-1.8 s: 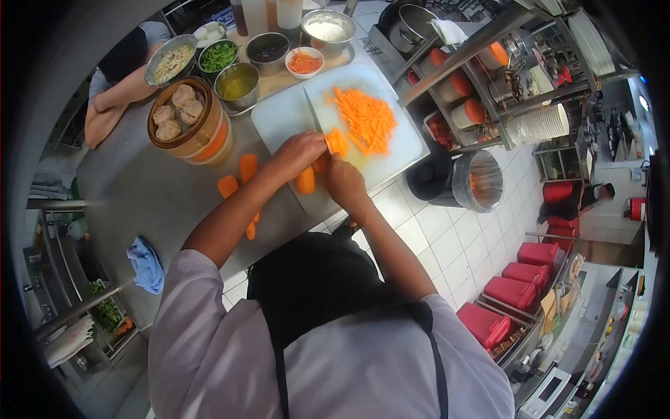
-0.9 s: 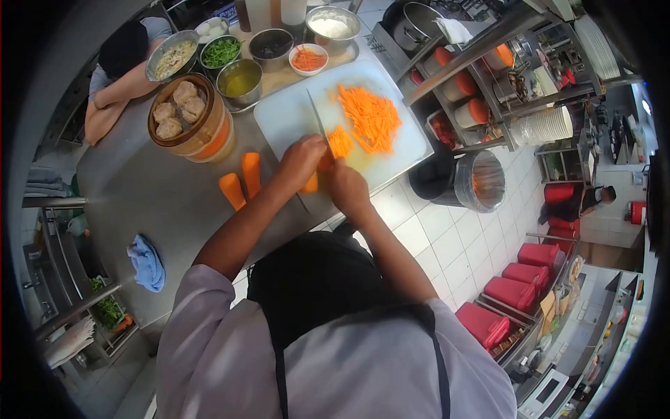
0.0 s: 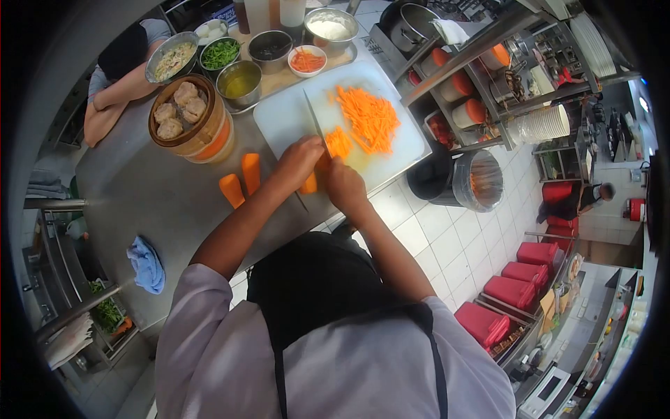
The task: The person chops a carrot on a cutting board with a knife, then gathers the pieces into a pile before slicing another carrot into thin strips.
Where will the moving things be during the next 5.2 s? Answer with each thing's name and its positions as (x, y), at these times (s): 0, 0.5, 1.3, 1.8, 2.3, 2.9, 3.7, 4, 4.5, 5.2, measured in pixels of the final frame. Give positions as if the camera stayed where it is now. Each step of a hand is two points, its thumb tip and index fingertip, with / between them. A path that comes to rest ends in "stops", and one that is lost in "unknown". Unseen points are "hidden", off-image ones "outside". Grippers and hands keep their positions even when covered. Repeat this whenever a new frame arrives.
chef's knife with yellow handle: (318, 129) (323, 140) (318, 132) (315, 132) (318, 140) (318, 144) (311, 132) (313, 135) (312, 134) (332, 124)
left hand: (317, 157)/(321, 156) (315, 156)/(315, 156) (313, 158)/(314, 160) (311, 160)/(314, 161) (309, 157)/(311, 159) (311, 158)/(311, 160) (309, 157)/(309, 159) (308, 157)/(309, 159) (307, 156)/(308, 158) (305, 151)/(306, 152)
right hand: (332, 173)/(337, 171) (334, 178)/(338, 177) (330, 177)/(334, 173) (326, 176)/(332, 174) (326, 179)/(333, 175) (332, 188)/(337, 182) (317, 177)/(327, 174) (320, 175)/(329, 172) (318, 171)/(328, 167) (337, 162)/(345, 162)

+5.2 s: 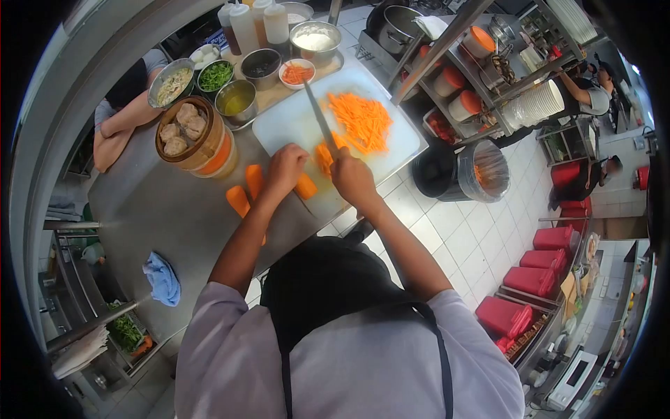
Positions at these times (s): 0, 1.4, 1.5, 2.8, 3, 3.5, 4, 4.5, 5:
chef's knife with yellow handle: (325, 128) (349, 127) (349, 129) (362, 176) (357, 178) (361, 184) (355, 181) (328, 162) (346, 177)
small bunch of carrot slices and strips: (329, 153) (377, 138) (380, 137) hidden hidden hidden hidden hidden hidden
short peeled carrot piece: (305, 186) (305, 186) (305, 186) (331, 178) (334, 177) (331, 176) stops
left hand: (303, 157)/(304, 158) (368, 166)/(385, 147) (371, 162)/(390, 145) (334, 181)/(327, 167) (338, 181)/(331, 167) (335, 178)/(330, 164) (332, 178)/(324, 164) stops
right hand: (333, 163)/(341, 163) (390, 164)/(394, 155) (394, 164)/(398, 156) (393, 208)/(393, 204) (388, 210)/(388, 204) (391, 217)/(391, 211) (389, 218)/(389, 212) (357, 195)/(356, 192) (381, 211)/(379, 206)

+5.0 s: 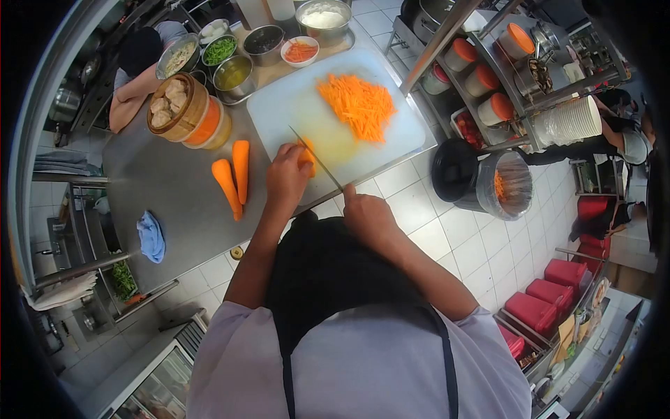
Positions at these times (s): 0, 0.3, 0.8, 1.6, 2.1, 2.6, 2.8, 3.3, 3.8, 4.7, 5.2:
chef's knife with yellow handle: (321, 164) (313, 156) (296, 136) (316, 162) (296, 136) (312, 160) (316, 165) (293, 136) (291, 135) (317, 167) (298, 145)
right hand: (355, 209)/(354, 202) (344, 198)/(344, 193) (319, 176)/(327, 170) (343, 208)/(357, 204) (321, 175)/(331, 172) (335, 201)/(349, 196) (341, 208)/(353, 203) (318, 172)/(328, 169) (321, 173)/(328, 169) (344, 210)/(355, 204) (326, 181)/(335, 177)

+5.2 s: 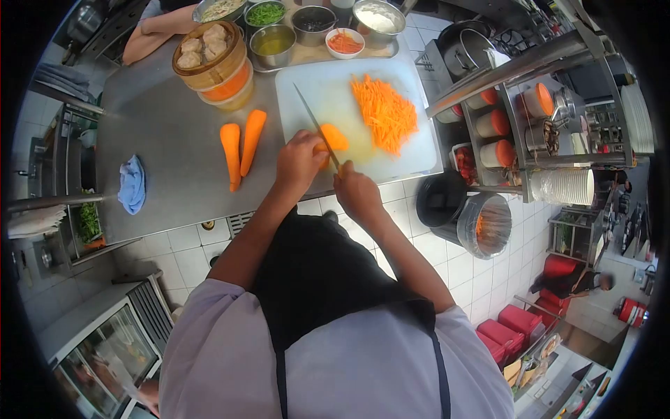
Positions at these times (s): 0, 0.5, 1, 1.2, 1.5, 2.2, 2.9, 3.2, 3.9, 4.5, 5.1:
chef's knife with yellow handle: (321, 134) (329, 144) (338, 162) (338, 163) (327, 147) (333, 157) (320, 135) (326, 143) (324, 147) (316, 133) (323, 146)
right hand: (339, 177)/(348, 176) (340, 184)/(352, 182) (352, 213)/(365, 209) (353, 214)/(366, 211) (341, 192)/(353, 191) (347, 205)/(360, 202) (333, 178)/(344, 177) (340, 188)/(353, 185) (339, 190)/(350, 189) (332, 176)/(342, 175) (336, 188)/(349, 184)

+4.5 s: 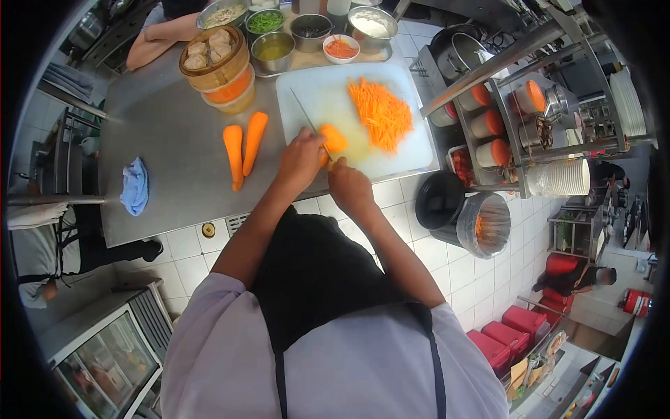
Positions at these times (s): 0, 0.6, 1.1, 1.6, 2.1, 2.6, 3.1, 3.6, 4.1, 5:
chef's knife with yellow handle: (316, 132) (323, 145) (329, 135) (324, 145) (323, 142) (324, 139) (341, 122) (339, 159) (336, 164) (327, 143)
right hand: (332, 173)/(342, 172) (336, 185)/(348, 180) (341, 177)/(353, 175) (338, 182)/(350, 178) (341, 182)/(350, 178) (341, 181)/(353, 175) (348, 170)/(361, 169) (353, 205)/(366, 202) (352, 211)/(365, 209) (341, 187)/(354, 186)

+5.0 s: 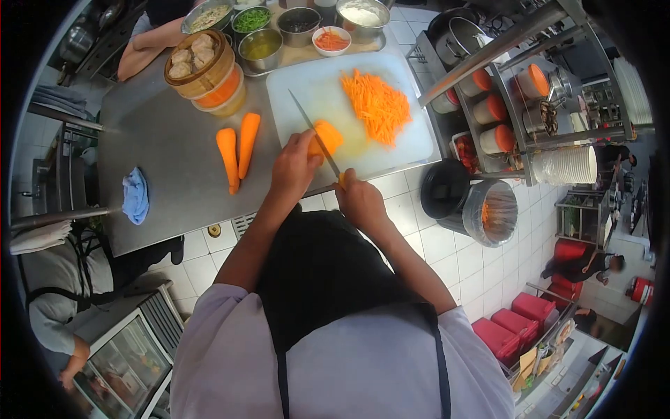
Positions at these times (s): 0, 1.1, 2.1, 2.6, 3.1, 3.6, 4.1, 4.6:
chef's knife with yellow handle: (320, 141) (320, 148) (330, 164) (326, 161) (313, 140) (329, 145) (327, 164) (315, 145)
right hand: (337, 186)/(350, 184) (338, 187)/(348, 187) (346, 207)/(360, 203) (345, 207)/(357, 204) (332, 177)/(341, 178) (347, 194)/(355, 191) (352, 209)/(355, 206) (340, 192)/(344, 188)

